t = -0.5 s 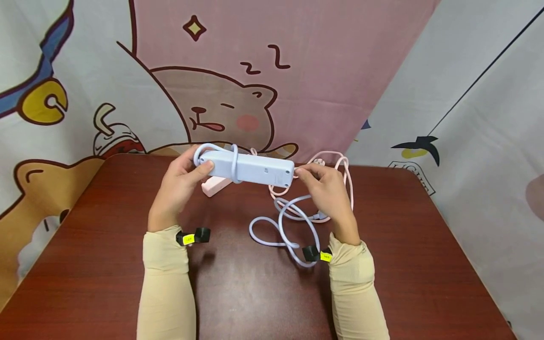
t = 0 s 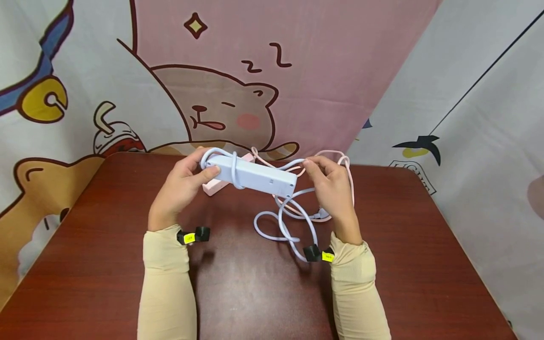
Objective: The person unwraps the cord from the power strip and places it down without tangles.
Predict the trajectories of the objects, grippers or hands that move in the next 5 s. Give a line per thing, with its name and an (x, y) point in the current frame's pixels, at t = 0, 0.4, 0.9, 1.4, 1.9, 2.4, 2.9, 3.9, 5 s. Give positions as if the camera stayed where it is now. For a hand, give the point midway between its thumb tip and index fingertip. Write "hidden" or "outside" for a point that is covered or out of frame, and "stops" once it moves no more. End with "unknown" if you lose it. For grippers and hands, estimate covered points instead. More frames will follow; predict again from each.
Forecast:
pale blue power strip with cord: (252, 176) (251, 179) (246, 183) (238, 169) (230, 153) (236, 150) (245, 169) (236, 164) (237, 143)
left hand: (226, 161) (229, 164) (227, 167) (216, 158) (204, 148) (208, 146) (219, 154) (214, 154) (215, 146)
right hand: (311, 162) (317, 159) (319, 157) (317, 163) (314, 172) (314, 172) (325, 162) (340, 162) (315, 200)

